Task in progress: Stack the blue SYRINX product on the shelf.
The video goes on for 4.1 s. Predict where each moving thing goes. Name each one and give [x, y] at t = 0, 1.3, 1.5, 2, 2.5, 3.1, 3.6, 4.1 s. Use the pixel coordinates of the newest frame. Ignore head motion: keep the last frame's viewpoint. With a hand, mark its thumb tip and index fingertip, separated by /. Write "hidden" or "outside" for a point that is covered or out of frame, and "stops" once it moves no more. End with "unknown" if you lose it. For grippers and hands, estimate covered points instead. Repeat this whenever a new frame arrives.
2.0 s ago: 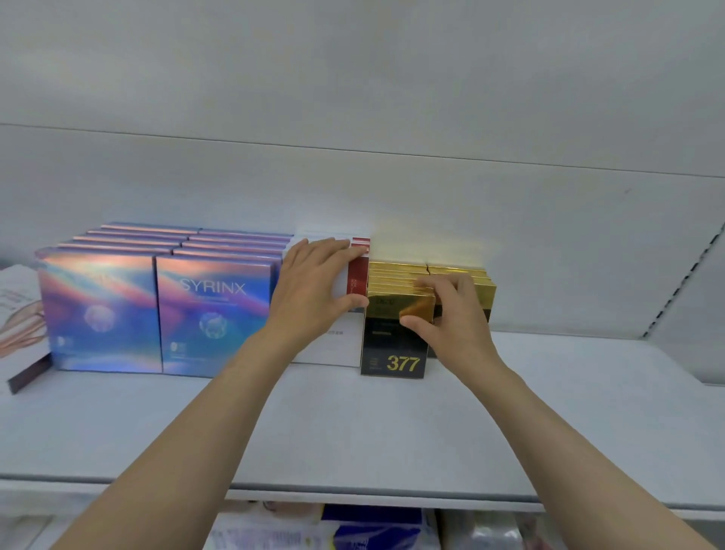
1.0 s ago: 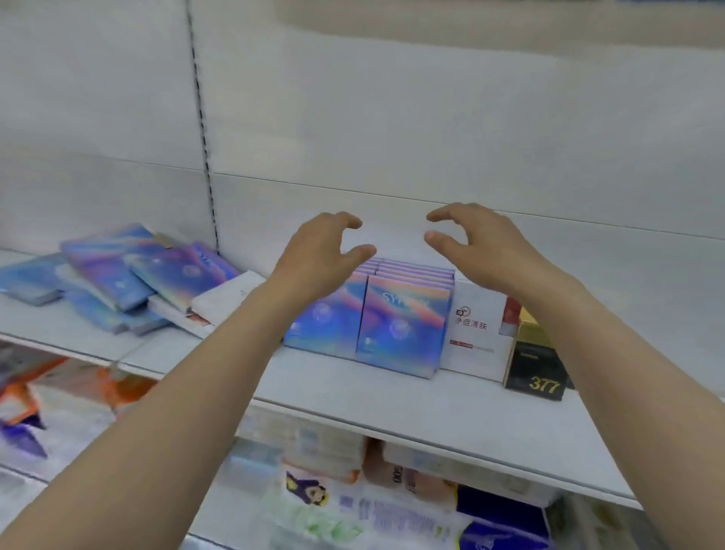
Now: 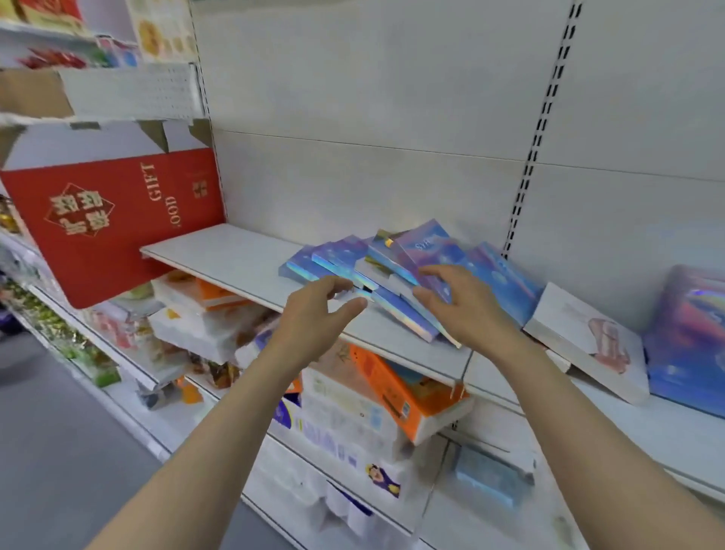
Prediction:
blue SYRINX box: [436, 254] [430, 235] [417, 237] [386, 267] [380, 279] [448, 273] [642, 330] outside
blue SYRINX box: [505, 284] [505, 284] [505, 284] [470, 301] [480, 321] [551, 323] outside outside
left hand: [363, 299]/[353, 285] [381, 225]/[385, 223] [374, 225]/[377, 219] [355, 227]/[354, 224] [353, 244]/[352, 238] [416, 236]/[415, 232] [596, 287]/[592, 283] [692, 283]/[682, 279]
right hand: [415, 287]/[418, 271] [417, 249]/[426, 250] [443, 249]/[457, 258] [445, 280]/[446, 288] [445, 305]/[513, 325] [580, 306]/[604, 302] outside outside

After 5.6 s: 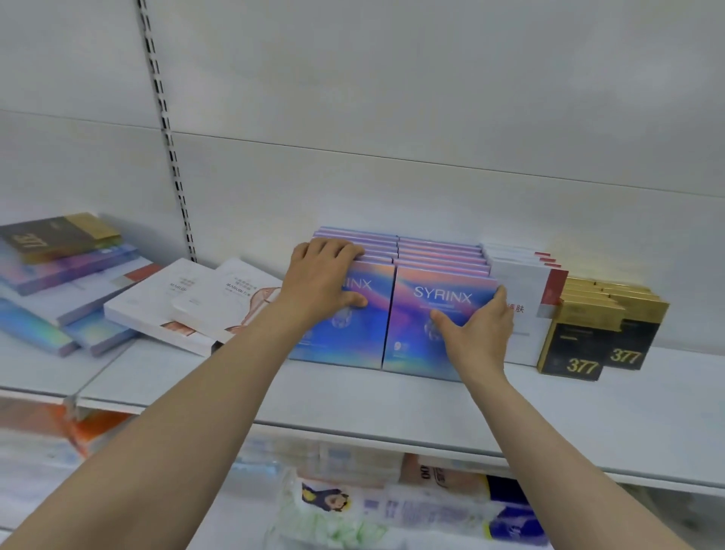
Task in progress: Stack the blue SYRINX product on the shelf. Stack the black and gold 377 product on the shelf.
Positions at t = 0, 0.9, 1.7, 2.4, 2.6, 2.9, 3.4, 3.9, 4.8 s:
black and gold 377 box: [59, 236] hidden [50, 236] [11, 222] [18, 225] outside outside [138, 277] [264, 272]
blue SYRINX box: [68, 268] [68, 268] [68, 268] [87, 265] [94, 264] [63, 244] [49, 254] [173, 361] [354, 350]
left hand: [366, 298]/[360, 246] outside outside outside outside outside outside [80, 291]/[116, 274] [235, 278]/[242, 265]
right hand: [432, 309]/[498, 287] outside/[12, 213] [23, 230]/[39, 221] [57, 245]/[133, 235] [60, 242]/[139, 240] [40, 241]/[67, 245] [5, 258]/[87, 236] [175, 365]/[240, 277] [378, 320]/[401, 312]

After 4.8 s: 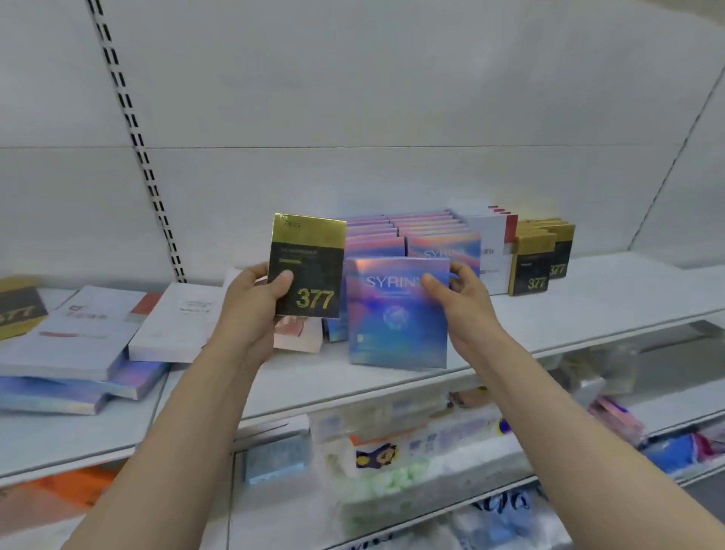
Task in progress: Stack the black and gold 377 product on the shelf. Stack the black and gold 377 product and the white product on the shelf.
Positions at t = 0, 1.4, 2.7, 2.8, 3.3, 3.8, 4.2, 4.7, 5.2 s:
black and gold 377 box: [307, 265] [547, 228] [574, 250] [571, 251] [566, 253] stops
blue SYRINX box: [398, 312] [377, 292] stops
left hand: [287, 276]/[284, 264] [508, 238]/[495, 220] [539, 256]/[529, 230] [539, 256]/[529, 229] [540, 256]/[530, 230] [552, 223]/[530, 196] [423, 218]/[384, 192] [113, 428]/[76, 383] outside
right hand: [422, 278]/[432, 269] [556, 212]/[558, 195] [575, 237]/[574, 221] [571, 239]/[573, 223] [557, 248]/[567, 224] [564, 209]/[563, 194] [471, 198]/[461, 180] [183, 417]/[182, 362] outside

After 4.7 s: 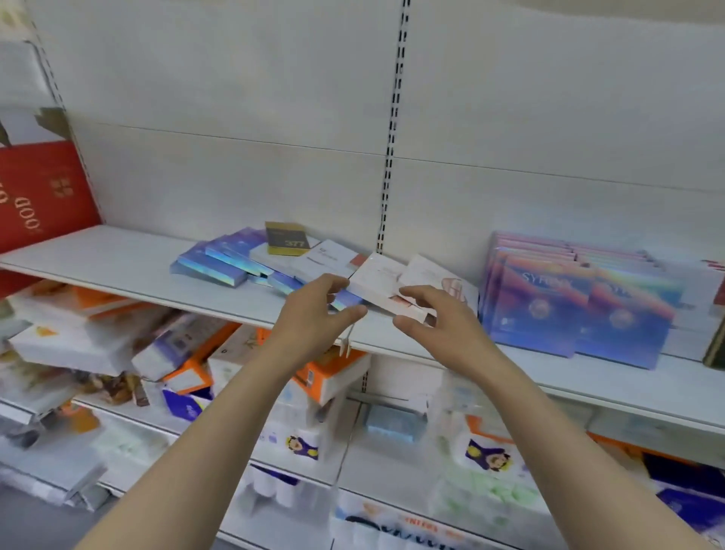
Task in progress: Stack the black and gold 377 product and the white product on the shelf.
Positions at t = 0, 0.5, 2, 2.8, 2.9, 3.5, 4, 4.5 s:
black and gold 377 box: [288, 238] [284, 236] [218, 240] [334, 263] [383, 279] [599, 333] [655, 296] [676, 298]
white box with red corner: [284, 262] [284, 262] [253, 249] [391, 281] [447, 305] outside outside [712, 316]
left hand: [366, 305]/[350, 279] [264, 242]/[254, 236] [192, 235]/[191, 228] [316, 269]/[307, 249] [366, 286]/[356, 264] [576, 338]/[574, 310] [634, 304]/[631, 281] [656, 306]/[656, 283]
right hand: [395, 317]/[399, 289] [295, 237]/[302, 227] [240, 250]/[276, 246] [413, 282]/[426, 276] [472, 308]/[489, 304] outside outside [697, 319]/outside

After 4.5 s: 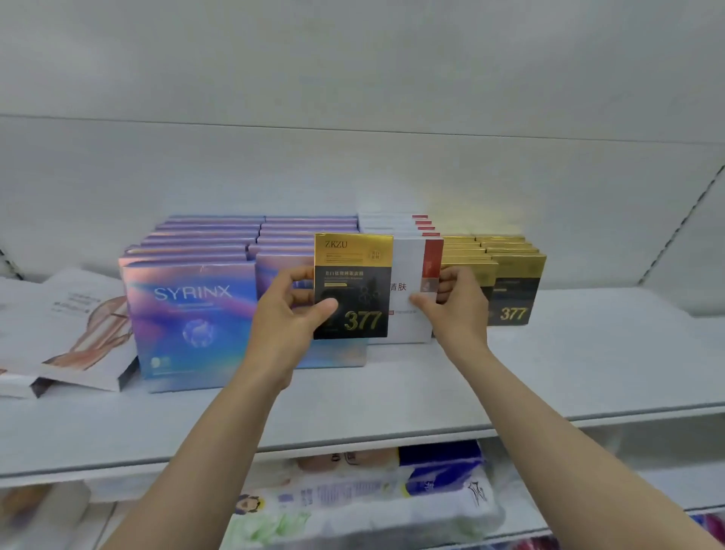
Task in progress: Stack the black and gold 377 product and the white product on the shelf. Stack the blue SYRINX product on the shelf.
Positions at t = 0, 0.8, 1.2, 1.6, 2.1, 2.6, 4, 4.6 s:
black and gold 377 box: [352, 286] [551, 281] [525, 293] [520, 296] stops
left hand: [334, 300]/[321, 272] [502, 291]/[490, 256] [483, 294]/[478, 252] [486, 291]/[479, 252] [503, 281]/[475, 233] [129, 492]/[81, 409] outside outside
right hand: [409, 291]/[438, 276] [568, 260]/[573, 251] [539, 270]/[546, 260] [521, 285]/[540, 259] [549, 250]/[564, 223] [267, 416]/[255, 364] outside outside

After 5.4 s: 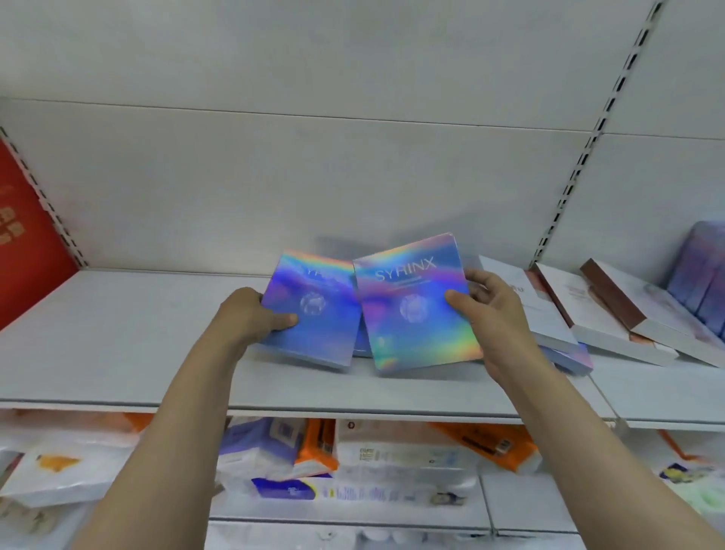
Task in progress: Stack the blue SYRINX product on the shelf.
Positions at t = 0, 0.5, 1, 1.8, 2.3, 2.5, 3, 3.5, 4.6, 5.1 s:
blue SYRINX box: [417, 304] [462, 303] outside outside outside outside outside stops
blue SYRINX box: [314, 310] [333, 280] [596, 317] outside outside outside outside outside outside outside
left hand: [295, 320]/[278, 318] [292, 300]/[279, 288] [540, 339]/[529, 322] outside outside outside outside outside outside outside
right hand: [448, 295]/[456, 274] [499, 290]/[510, 277] outside outside outside outside outside outside outside outside

